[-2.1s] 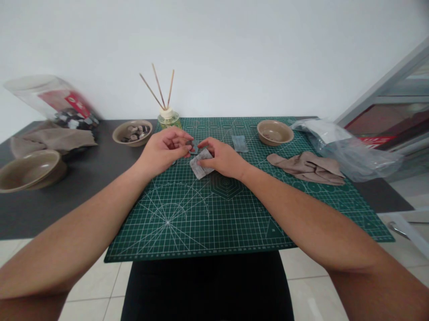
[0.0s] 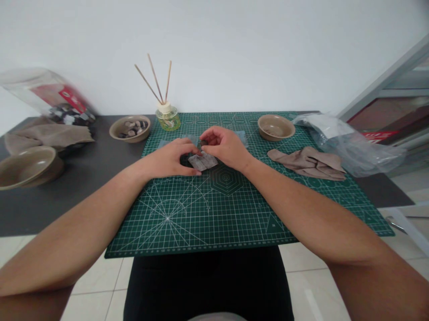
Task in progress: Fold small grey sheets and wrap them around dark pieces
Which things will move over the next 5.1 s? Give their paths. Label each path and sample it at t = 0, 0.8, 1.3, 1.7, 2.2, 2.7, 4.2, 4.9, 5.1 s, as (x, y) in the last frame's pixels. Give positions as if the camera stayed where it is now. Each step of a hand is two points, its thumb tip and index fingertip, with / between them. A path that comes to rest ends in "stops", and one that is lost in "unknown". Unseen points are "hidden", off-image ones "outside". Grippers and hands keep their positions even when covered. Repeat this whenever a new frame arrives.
small dark piece: (202, 144) (201, 151) (199, 155) (200, 157) (199, 158) (200, 157) (194, 156) stops
left hand: (200, 175)/(200, 160) (198, 164)/(197, 159) stops
right hand: (202, 149)/(201, 142) (202, 157)/(202, 150) (200, 162)/(199, 158) (202, 163)/(201, 158) (202, 162)/(200, 160) (203, 161)/(201, 159) (194, 164)/(191, 156) (194, 170)/(196, 154) (193, 171)/(194, 156)

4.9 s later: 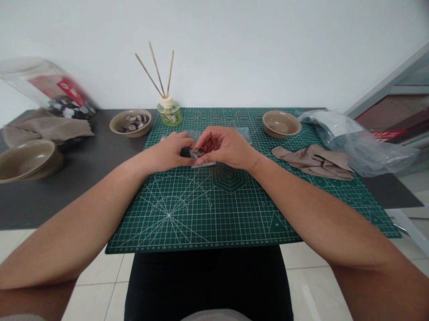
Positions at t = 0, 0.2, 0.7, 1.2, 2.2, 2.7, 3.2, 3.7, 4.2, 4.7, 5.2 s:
right hand: (196, 167)/(199, 150) (195, 167)/(196, 151) (195, 163)/(195, 154) (198, 164)/(190, 152) (203, 158)/(200, 156) (203, 160)/(201, 158) (197, 161)/(198, 159) (199, 157)/(200, 156) (204, 156)/(202, 155) (198, 162)/(199, 161) (199, 156)/(200, 154)

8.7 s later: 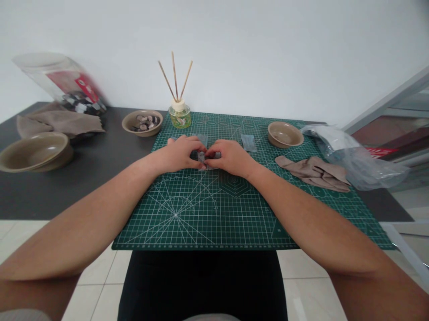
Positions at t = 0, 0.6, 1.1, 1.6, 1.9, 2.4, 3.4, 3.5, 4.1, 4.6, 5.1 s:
grey sheet wrapped on a dark block: (203, 160) (204, 160) (204, 160) (203, 159) (205, 159) (203, 160) (211, 158) (211, 158) (211, 153) (210, 150) (207, 153)
small dark piece: (206, 157) (204, 155) (207, 155) (205, 160) (205, 156) (204, 160) (204, 156) (202, 153) (196, 138) (197, 136) (196, 140)
left hand: (206, 168)/(204, 157) (206, 167)/(202, 158) (206, 167)/(205, 157) (206, 168)/(204, 157) (206, 167)/(203, 157) (206, 168)/(203, 157) (204, 161)/(204, 159) (204, 160)/(202, 156) (196, 134)/(192, 134) (197, 133)/(195, 132) (199, 133)/(195, 128)
right hand: (205, 162)/(204, 161) (204, 159)/(204, 157) (208, 160)/(206, 158) (205, 167)/(204, 164) (206, 160)/(205, 159) (204, 166)/(206, 165) (208, 167)/(213, 151) (208, 166)/(213, 148) (208, 160)/(216, 151) (210, 152)/(212, 152) (207, 157)/(212, 158)

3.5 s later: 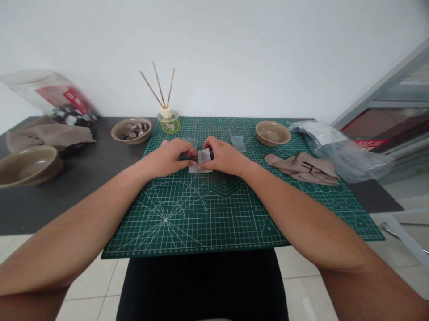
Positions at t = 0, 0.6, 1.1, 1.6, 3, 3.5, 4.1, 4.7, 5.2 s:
grey sheet wrapped on a dark block: (202, 160) (200, 156) (199, 153) (197, 157) (194, 150) stops
small dark piece: (193, 157) (185, 142) (185, 141) (185, 144) hidden hidden hidden hidden hidden
left hand: (195, 163)/(193, 160) (185, 139)/(180, 139) (185, 137)/(183, 136) (187, 137)/(182, 133) (193, 152)/(187, 150) (192, 151)/(186, 148) (192, 150)/(188, 147) (191, 146)/(185, 142) (191, 147)/(185, 142)
right hand: (199, 169)/(204, 151) (198, 163)/(206, 154) (198, 156)/(202, 155) (196, 161)/(201, 161) (198, 153)/(181, 140) (198, 151)/(187, 140) (199, 152)/(184, 138) (198, 148)/(187, 134) (200, 151)/(185, 136)

